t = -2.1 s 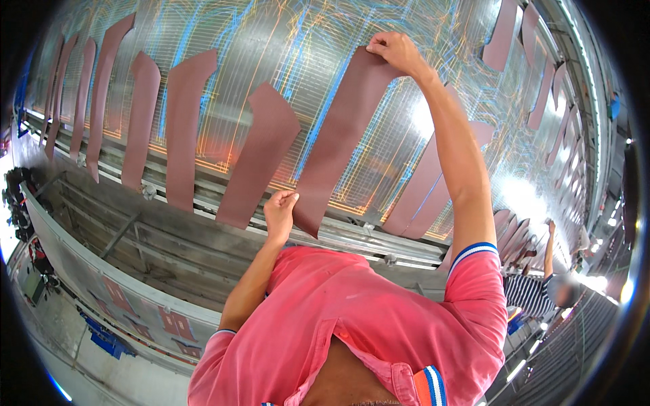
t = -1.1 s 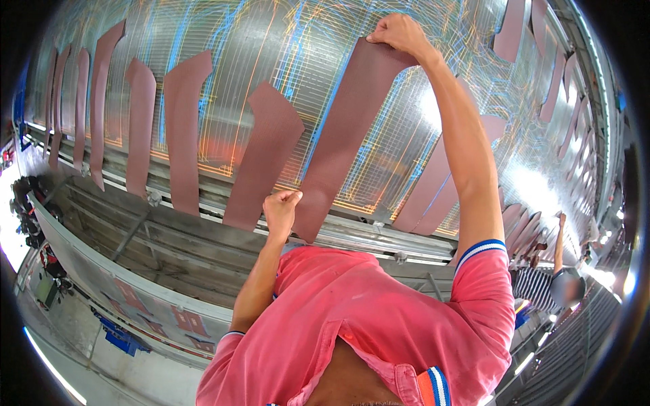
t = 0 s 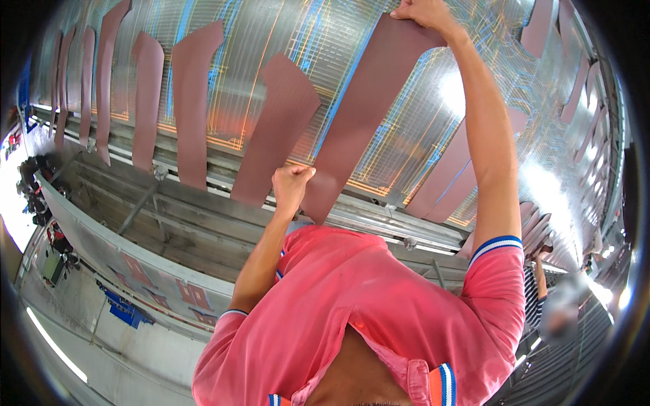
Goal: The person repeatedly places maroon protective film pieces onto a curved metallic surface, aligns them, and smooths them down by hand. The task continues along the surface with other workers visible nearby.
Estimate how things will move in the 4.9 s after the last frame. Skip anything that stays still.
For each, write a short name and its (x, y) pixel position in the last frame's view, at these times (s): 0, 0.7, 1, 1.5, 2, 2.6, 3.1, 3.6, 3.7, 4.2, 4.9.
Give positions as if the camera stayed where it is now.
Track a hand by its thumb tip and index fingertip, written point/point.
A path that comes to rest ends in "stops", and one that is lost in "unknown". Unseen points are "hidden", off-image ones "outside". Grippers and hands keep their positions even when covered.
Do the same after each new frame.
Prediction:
maroon film strip with angled end: (361, 112) (362, 108) (364, 108) (362, 111) (355, 113) (364, 101) (362, 88) (364, 93) stops
maroon film strip with angled end: (275, 130) (275, 130) (275, 130) (275, 130) (275, 130) (275, 130) (275, 130) (281, 120) (279, 128) (273, 147) (298, 146)
left hand: (311, 168)/(303, 179) (313, 168)/(310, 172) (313, 167)/(308, 173) (310, 168)/(306, 176) (311, 167)/(307, 173) (314, 159)/(307, 162) (312, 174)/(305, 169) (263, 141)/(253, 131) (267, 145)/(264, 138) (249, 53)/(274, 56) (322, 77)/(321, 72)
right hand: (394, 16)/(404, 14) (400, 13)/(410, 13) (400, 13)/(411, 13) (394, 14)/(404, 9) (361, 68)/(380, 38) (320, 173)/(322, 142) (326, 183)/(329, 178) (333, 194)/(334, 188) (327, 193)/(329, 185) (282, 200)/(278, 194) (284, 196)/(285, 191)

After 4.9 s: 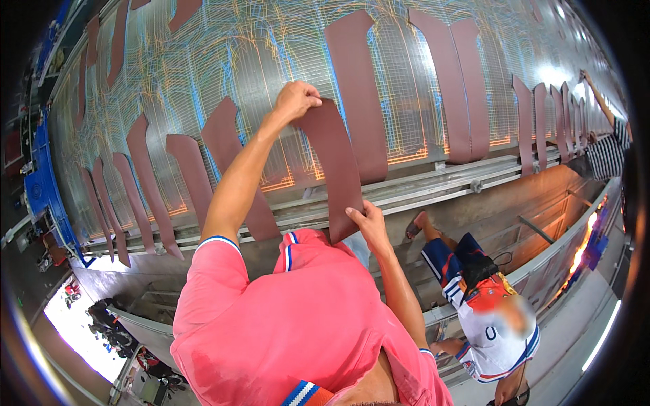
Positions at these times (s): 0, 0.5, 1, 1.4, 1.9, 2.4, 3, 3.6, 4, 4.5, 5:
maroon film strip with angled end: (335, 160) (310, 136) (310, 117) (315, 117) (320, 114) (320, 112) (319, 112) (319, 113) stops
left hand: (319, 102)/(316, 100) (303, 56)/(301, 56) (288, 24)/(285, 26) (306, 32)/(302, 34) (316, 31)/(310, 31) (318, 31)/(309, 31) (314, 30)/(306, 29) (314, 28)/(307, 29) (315, 28)/(308, 28) (316, 31)/(308, 30) (340, 78)/(324, 47)
right hand: (348, 208)/(348, 205) (327, 182)/(324, 181) (336, 172)/(333, 177) (347, 175)/(343, 179) (354, 172)/(349, 180) stops

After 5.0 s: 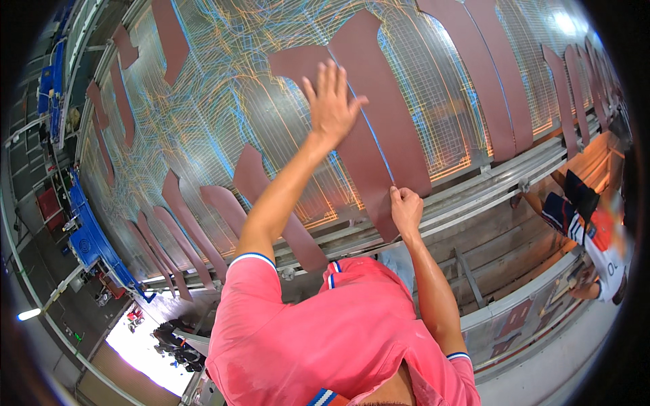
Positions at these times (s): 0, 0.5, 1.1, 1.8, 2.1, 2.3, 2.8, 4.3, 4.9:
maroon film strip with angled end: (352, 145) (356, 159) (351, 135) (346, 129) stops
maroon film strip with angled end: (259, 188) (259, 188) (259, 188) (284, 191) (295, 185) (302, 189) (306, 193) (285, 165) (287, 166)
left hand: (362, 94)/(336, 63) (393, 108)/(375, 72) (374, 187)/(391, 169) (300, 227)/(282, 226) (308, 225)/(291, 220) (315, 230)/(295, 219) (317, 238)/(298, 226) (297, 231)/(301, 229) (295, 230)/(302, 233)
right hand: (394, 187)/(396, 199) (391, 188)/(400, 202) (400, 232)/(401, 229) (413, 231)/(412, 226) (337, 210)/(337, 203) (285, 184)/(272, 178) (255, 155)/(251, 157) (221, 106)/(226, 99) (227, 108)/(232, 97)

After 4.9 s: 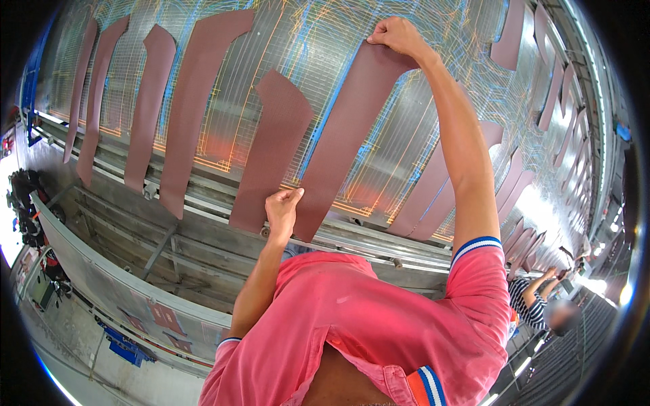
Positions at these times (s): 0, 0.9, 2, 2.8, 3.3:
maroon film strip with angled end: (346, 132) (343, 133) (344, 133) (335, 140) (346, 130)
left hand: (299, 190)/(300, 196) (300, 187)/(300, 198) (298, 186)/(294, 199) (300, 182)/(291, 193) (309, 203)/(307, 198)
right hand: (368, 39)/(377, 37) (373, 37)/(381, 36) (369, 37)/(386, 30) (347, 92)/(357, 64) (312, 215)/(314, 202)

